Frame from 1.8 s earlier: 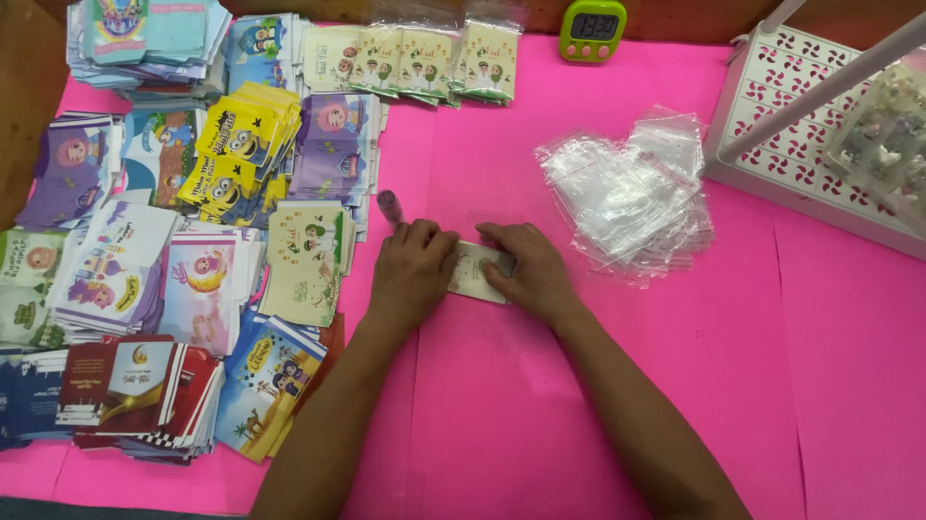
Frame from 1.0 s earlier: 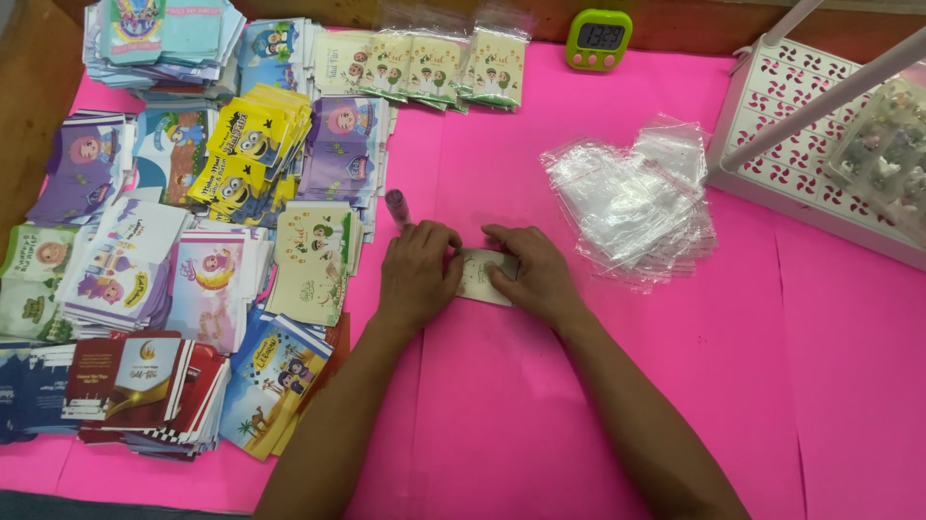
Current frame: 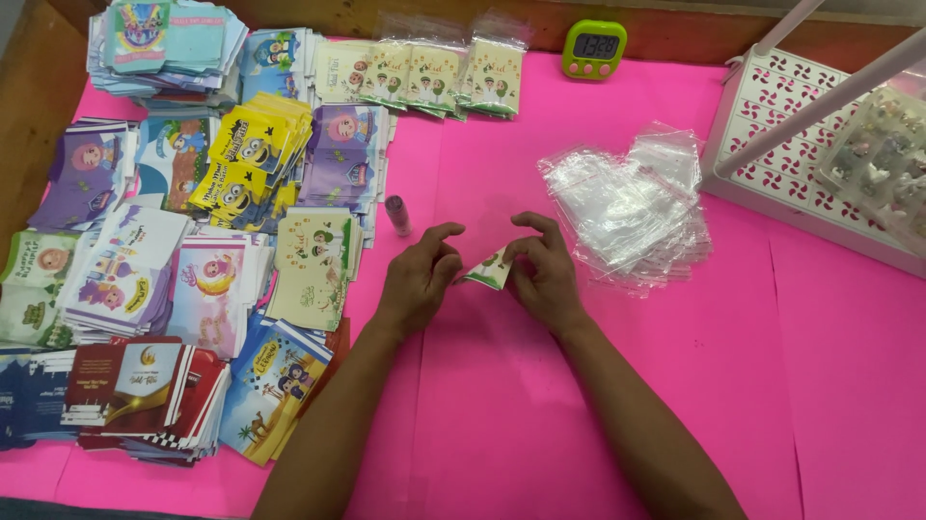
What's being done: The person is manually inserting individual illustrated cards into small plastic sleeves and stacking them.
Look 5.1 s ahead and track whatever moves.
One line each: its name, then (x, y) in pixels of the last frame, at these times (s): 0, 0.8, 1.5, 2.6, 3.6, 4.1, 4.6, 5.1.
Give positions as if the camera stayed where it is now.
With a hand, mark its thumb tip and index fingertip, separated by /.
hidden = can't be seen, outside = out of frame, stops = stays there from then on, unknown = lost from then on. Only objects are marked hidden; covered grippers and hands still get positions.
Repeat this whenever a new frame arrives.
cream illustrated card: (491, 269) (484, 248) (475, 250) (465, 248) (473, 257) (463, 261) (459, 255) (458, 222)
left hand: (457, 253)/(462, 232) (461, 258)/(458, 224) (456, 260)/(455, 219) (469, 252)/(466, 248) (474, 259)/(473, 255) (470, 271)/(453, 271) (466, 257)/(457, 256) (458, 270)/(451, 209)
right hand: (514, 253)/(509, 258) (492, 255)/(495, 246) (497, 242)/(554, 214) (477, 278)/(465, 265) (490, 256)/(490, 258) (495, 264)/(494, 257) (487, 267)/(485, 258) (479, 273)/(482, 264)

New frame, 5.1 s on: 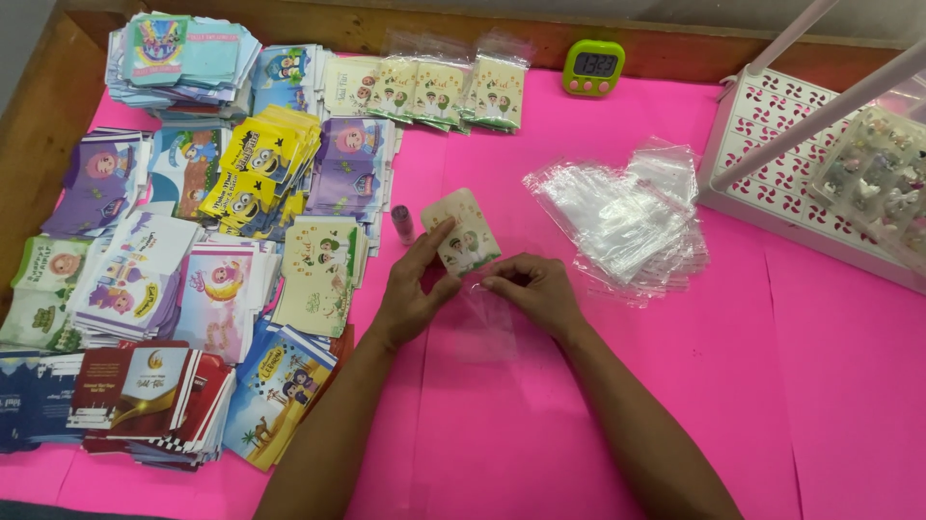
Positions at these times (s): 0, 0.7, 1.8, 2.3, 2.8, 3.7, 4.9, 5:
cream illustrated card: (462, 233) (460, 230) (453, 240) (450, 241) (457, 247) (458, 241) (463, 264) (463, 263)
left hand: (461, 279)/(454, 219) (467, 281)/(447, 224) (469, 270)/(448, 231) (466, 271)/(446, 234) (463, 272)/(453, 247) (471, 272)/(457, 236) (462, 258)/(465, 266) (461, 258)/(464, 266)

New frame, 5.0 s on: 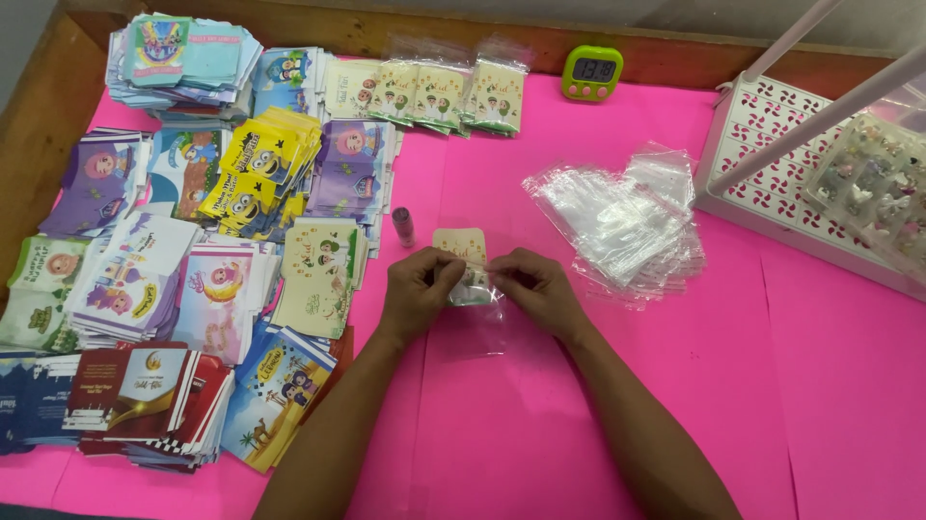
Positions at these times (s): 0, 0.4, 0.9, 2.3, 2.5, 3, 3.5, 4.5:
cream illustrated card: (463, 266) (459, 265) (459, 246) (459, 242) (459, 245) (462, 252) (469, 262) (474, 277)
left hand: (461, 261)/(464, 268) (462, 258)/(463, 269) (454, 250)/(460, 249) (470, 276)/(461, 243) (471, 277)/(461, 248) (459, 274)/(461, 256) (453, 274)/(443, 224) (461, 273)/(459, 239)
right hand: (491, 280)/(485, 268) (496, 277)/(486, 267) (489, 278)/(483, 274) (491, 269)/(491, 273) (493, 274)/(493, 262) (491, 273)/(491, 269) (496, 275)/(494, 246) (496, 286)/(494, 242)

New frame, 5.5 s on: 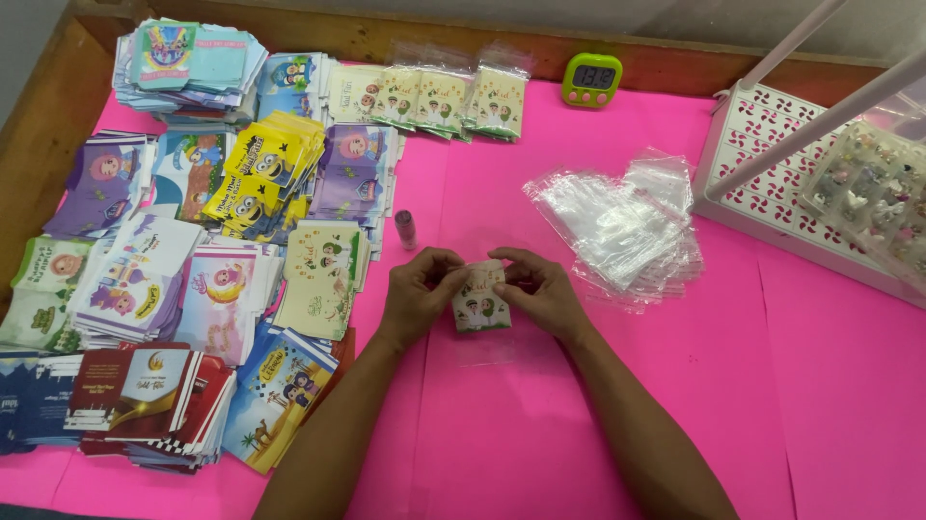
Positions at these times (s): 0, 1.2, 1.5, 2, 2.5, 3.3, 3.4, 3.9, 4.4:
clear plastic sleeve: (483, 306) (481, 301) (480, 304) (478, 299) (479, 303) (485, 302) (484, 295) (480, 286) (480, 288)
left hand: (465, 271)/(464, 263) (470, 269)/(467, 263) (466, 267)/(469, 268) (465, 267)/(463, 267) (466, 264)/(468, 275) (480, 286)/(474, 283) (472, 275)/(469, 275) (466, 270)/(467, 265) (467, 275)/(466, 266)
right hand: (493, 289)/(488, 254) (491, 297)/(489, 265) (490, 295)/(481, 277) (482, 302)/(478, 287) (484, 299)/(480, 284) (488, 284)/(486, 276) (489, 284)/(483, 276) (487, 290)/(485, 283) (485, 288)/(485, 284)

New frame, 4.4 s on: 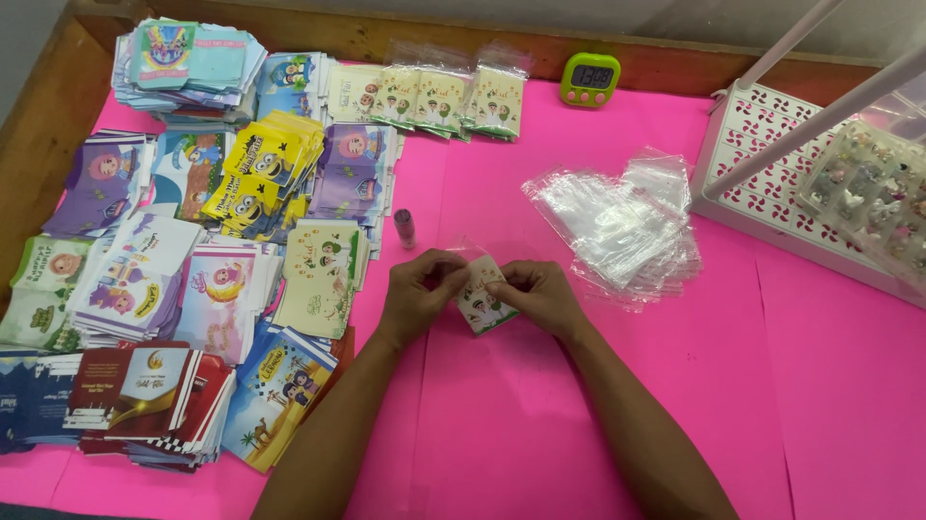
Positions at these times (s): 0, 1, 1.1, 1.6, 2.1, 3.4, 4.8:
cream illustrated card: (483, 295) (490, 294) (490, 296) (493, 298) (497, 301) (487, 273) (483, 252)
clear plastic sleeve: (479, 287) (486, 287) (486, 288) (488, 291) (493, 293) (489, 261) (484, 240)
left hand: (466, 274)/(465, 265) (470, 274)/(470, 264) (470, 275)/(472, 263) (471, 281)/(477, 266) (471, 282)/(479, 265) (464, 281)/(457, 232) (454, 270)/(440, 223)
right hand: (484, 288)/(484, 283) (489, 280)/(488, 280) (489, 279)/(487, 282) (490, 279)/(488, 281) (491, 279)/(488, 282) (513, 257)/(502, 254) (503, 271)/(500, 267)

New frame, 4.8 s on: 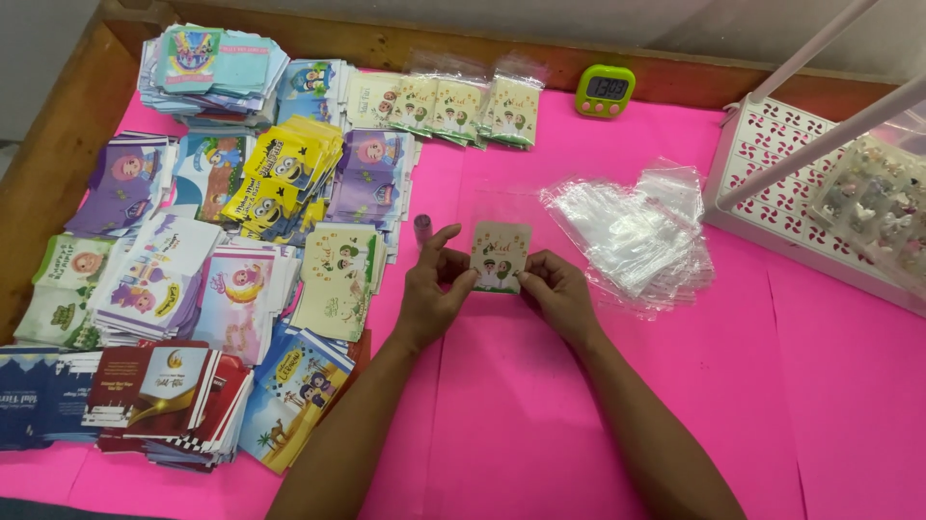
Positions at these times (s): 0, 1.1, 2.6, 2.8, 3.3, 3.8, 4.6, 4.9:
cream illustrated card: (499, 257) (496, 255) (505, 206) (491, 183) (506, 130) (510, 117) stops
clear plastic sleeve: (501, 246) (498, 242) (509, 197) (493, 174) (508, 119) (511, 106) stops
left hand: (471, 274)/(458, 228) (468, 271)/(460, 231) (471, 278)/(477, 259) (469, 279)/(476, 263) stops
right hand: (519, 276)/(515, 272) (516, 275)/(513, 273) (515, 245)/(510, 237) (505, 221)/(499, 216) (518, 171)/(510, 167) (517, 165)/(520, 150) (500, 145)/(528, 142) (499, 157)/(516, 146)

